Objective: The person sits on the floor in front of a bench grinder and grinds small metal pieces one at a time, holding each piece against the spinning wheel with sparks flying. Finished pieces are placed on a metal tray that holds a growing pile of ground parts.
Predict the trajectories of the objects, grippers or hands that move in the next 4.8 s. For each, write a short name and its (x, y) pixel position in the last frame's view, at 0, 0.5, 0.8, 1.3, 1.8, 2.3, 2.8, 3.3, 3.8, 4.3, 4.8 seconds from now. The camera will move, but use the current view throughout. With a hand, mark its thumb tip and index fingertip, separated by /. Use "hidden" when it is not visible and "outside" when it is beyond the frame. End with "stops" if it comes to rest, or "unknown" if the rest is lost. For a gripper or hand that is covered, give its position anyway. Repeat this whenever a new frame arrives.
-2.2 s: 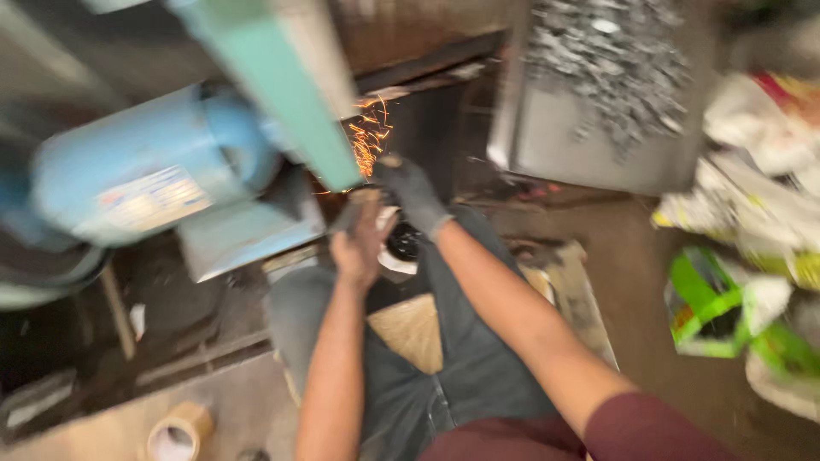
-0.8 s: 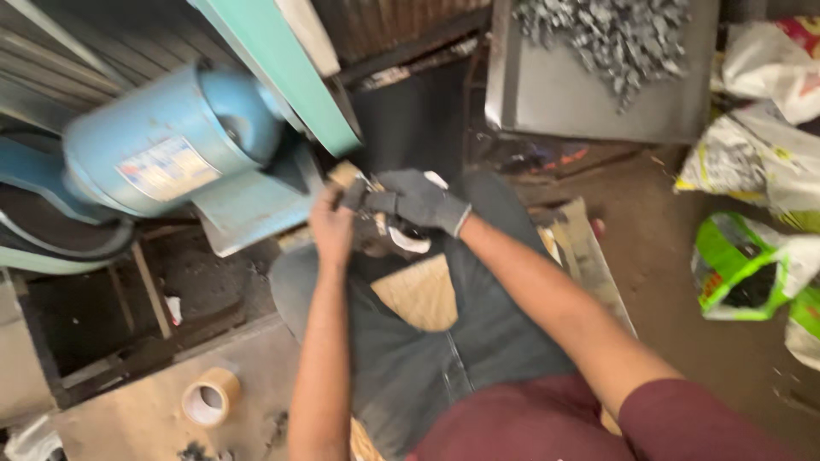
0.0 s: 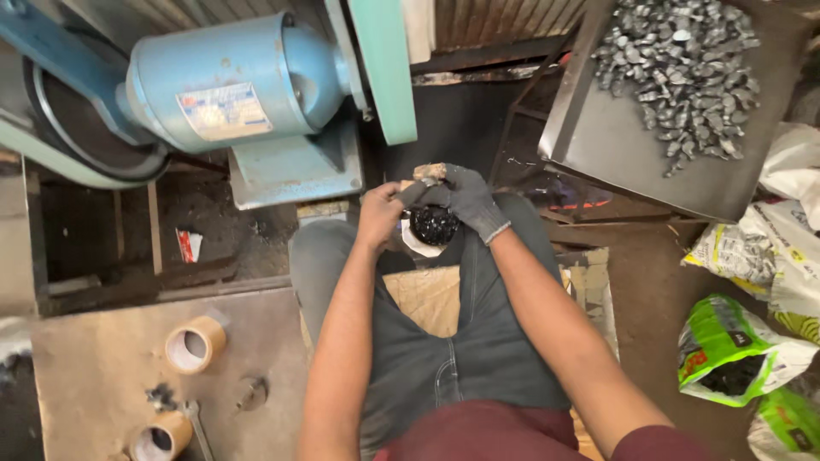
small metal piece: (427, 183) (420, 161) (424, 184) (403, 167) (417, 173) (421, 156) hidden hidden hidden hidden hidden
small metal piece: hidden hidden hidden hidden hidden hidden hidden (592, 151) (519, 151) (420, 181) (413, 163)
left hand: (405, 197)/(406, 191) (394, 173)/(410, 160) (404, 198)/(403, 177) (395, 173)/(391, 165) (401, 176)/(401, 172) (393, 172)/(414, 157) (434, 229)/(437, 205) (444, 230)/(445, 201) (444, 204)/(445, 176) (416, 196)/(406, 168) (398, 180)/(407, 164)
right hand: (421, 194)/(418, 171) (430, 139)/(424, 138) (428, 190)/(429, 167) (408, 172)/(412, 156) (420, 180)/(422, 161) (430, 140)/(429, 139) (619, 72)/(628, 56) (591, 155)/(597, 144) (526, 163)/(542, 128) (426, 211)/(423, 203) (412, 163)/(417, 169)

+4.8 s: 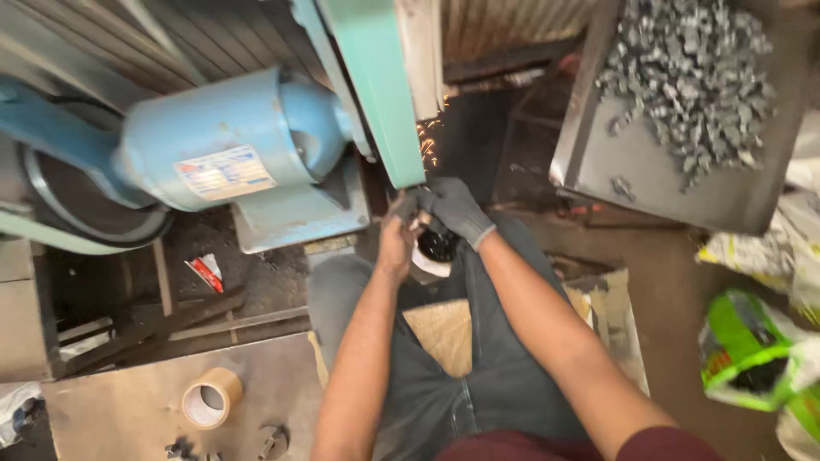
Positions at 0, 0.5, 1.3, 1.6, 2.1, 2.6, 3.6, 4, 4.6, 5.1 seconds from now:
small metal piece: (418, 191) (431, 212) (429, 212) (407, 192) (426, 198) (427, 182) hidden hidden hidden hidden
small metal piece: (623, 188) (623, 188) (623, 188) (623, 188) (623, 188) (623, 188) (505, 210) (455, 219) (416, 189) (432, 207)
left hand: (404, 210)/(412, 191) (412, 215)/(409, 220) (411, 222)/(408, 206) (398, 210)/(397, 198) (404, 211)/(403, 197) (405, 206)/(422, 188) (463, 228)/(459, 189) (441, 234)/(437, 206) (408, 207)/(410, 190) (414, 207)/(412, 207)
right hand: (417, 192)/(422, 197) (436, 215)/(430, 197) (428, 230)/(429, 223) (412, 206)/(422, 201) (424, 207)/(426, 186) (434, 155)/(433, 156) (386, 255)/(384, 234) (460, 239)/(454, 229) (415, 198)/(416, 191) (435, 204)/(429, 192)

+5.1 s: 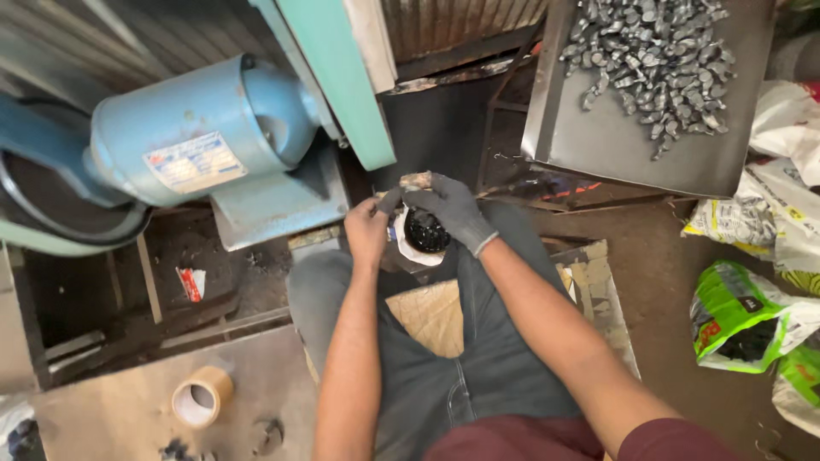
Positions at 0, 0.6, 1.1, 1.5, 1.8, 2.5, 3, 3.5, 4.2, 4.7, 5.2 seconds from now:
small metal piece: (407, 191) (405, 195) (386, 180) (397, 183) (405, 182) hidden hidden hidden hidden hidden hidden
small metal piece: hidden hidden hidden hidden hidden hidden (407, 221) (385, 203) (394, 183) (400, 172) (405, 198)
left hand: (394, 196)/(393, 197) (396, 209)/(391, 196) (377, 197)/(373, 192) (381, 198)/(378, 186) (387, 202)/(393, 183) (403, 229)/(401, 211) (401, 215)/(402, 204) (380, 217)/(367, 198) (387, 208)/(386, 192) (384, 201)/(388, 184) (394, 210)/(389, 194)
right hand: (412, 189)/(406, 178) (411, 208)/(409, 190) (394, 190)/(398, 193) (397, 191)/(397, 176) (411, 171)/(410, 166) (557, 103)/(574, 103) (423, 230)/(422, 213) (402, 232)/(399, 232) (396, 203)/(401, 190) (411, 169)/(403, 169) (410, 209)/(408, 189)

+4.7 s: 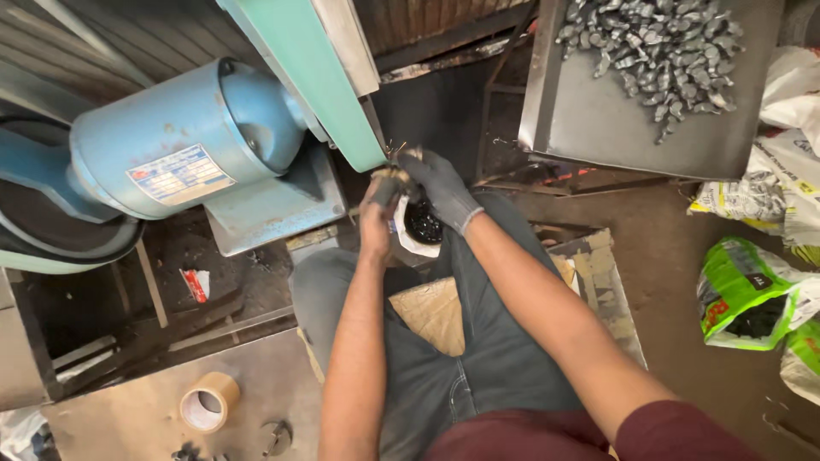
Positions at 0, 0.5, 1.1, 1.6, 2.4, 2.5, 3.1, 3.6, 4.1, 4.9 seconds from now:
small metal piece: (395, 166) (402, 193) (381, 177) (402, 186) hidden hidden hidden hidden hidden hidden
small metal piece: hidden hidden hidden hidden hidden hidden (596, 125) (432, 201) (407, 215) (393, 183)
left hand: (381, 196)/(384, 178) (391, 205)/(385, 189) (377, 192)/(377, 182) (380, 202)/(385, 190) (394, 217)/(392, 203) (415, 225)/(411, 206) (425, 243)/(424, 217) (417, 216)/(410, 186) (402, 231)/(385, 190) (382, 211)/(386, 186)
right hand: (405, 164)/(397, 163) (407, 205)/(403, 184) (391, 182)/(392, 184) (403, 189)/(403, 170) (513, 87)/(517, 74) (553, 56)/(556, 40) (595, 117)/(599, 102) (443, 213)/(437, 193) (419, 234)/(419, 216) (394, 201)/(395, 197)

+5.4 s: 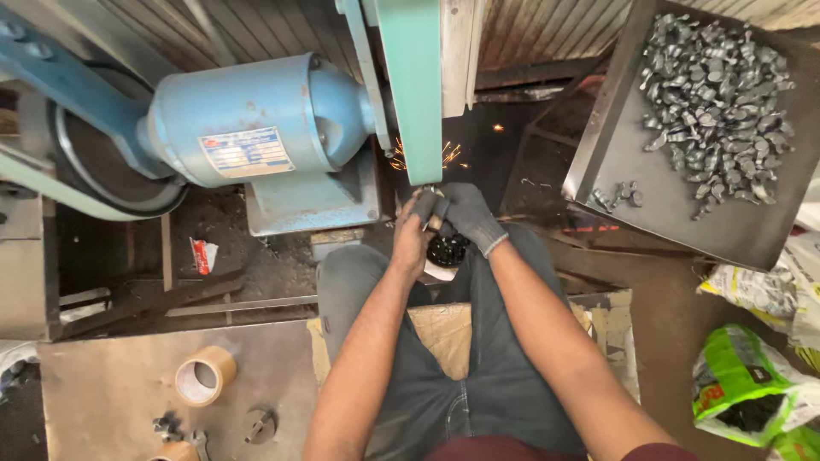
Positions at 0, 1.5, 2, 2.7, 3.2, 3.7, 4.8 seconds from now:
small metal piece: (637, 197) (637, 197) (637, 197) (637, 197) (628, 191) (462, 230) (430, 193)
left hand: (422, 209)/(424, 190) (414, 212)/(412, 199) (411, 211)/(409, 201) (409, 208)/(430, 191) (444, 249)/(441, 234) (439, 233)/(439, 221) (417, 211)/(422, 193)
right hand: (430, 201)/(431, 197) (434, 211)/(435, 203) (434, 204)/(431, 190) (445, 168)/(443, 166) (632, 193)/(639, 189) (455, 240)/(464, 225) (426, 207)/(431, 202)

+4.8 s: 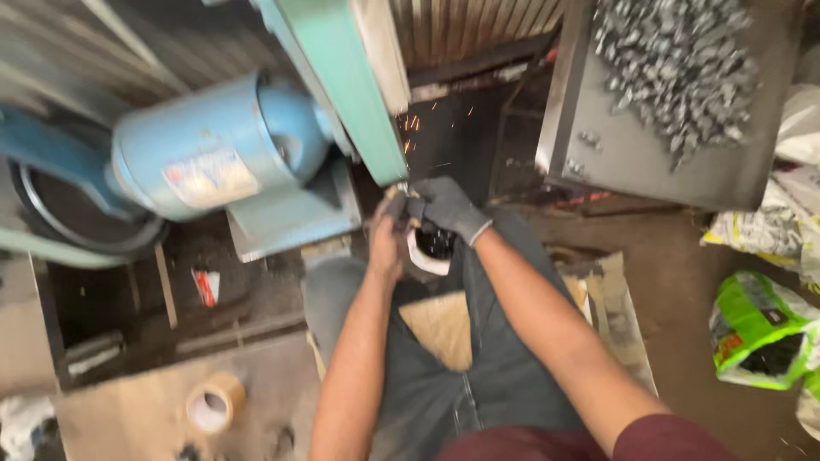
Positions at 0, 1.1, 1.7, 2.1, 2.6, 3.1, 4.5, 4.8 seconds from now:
small metal piece: (405, 190) (413, 208) (399, 192) (407, 190) (413, 177) hidden hidden hidden
small metal piece: (589, 138) (589, 138) (589, 138) (589, 138) (589, 138) (545, 157) (409, 185) (420, 204)
left hand: (397, 210)/(400, 191) (400, 215)/(398, 202) (390, 208)/(388, 199) (390, 210)/(386, 196) (394, 198)/(410, 183) (430, 252)/(438, 236) (399, 206)/(407, 189) (403, 223)/(403, 210)
right hand: (405, 204)/(410, 198) (420, 218)/(420, 202) (406, 201)/(409, 195) (410, 200)/(411, 185) (418, 160)/(416, 161) (539, 146)/(548, 129) (407, 193)/(406, 192) (418, 220)/(417, 198)

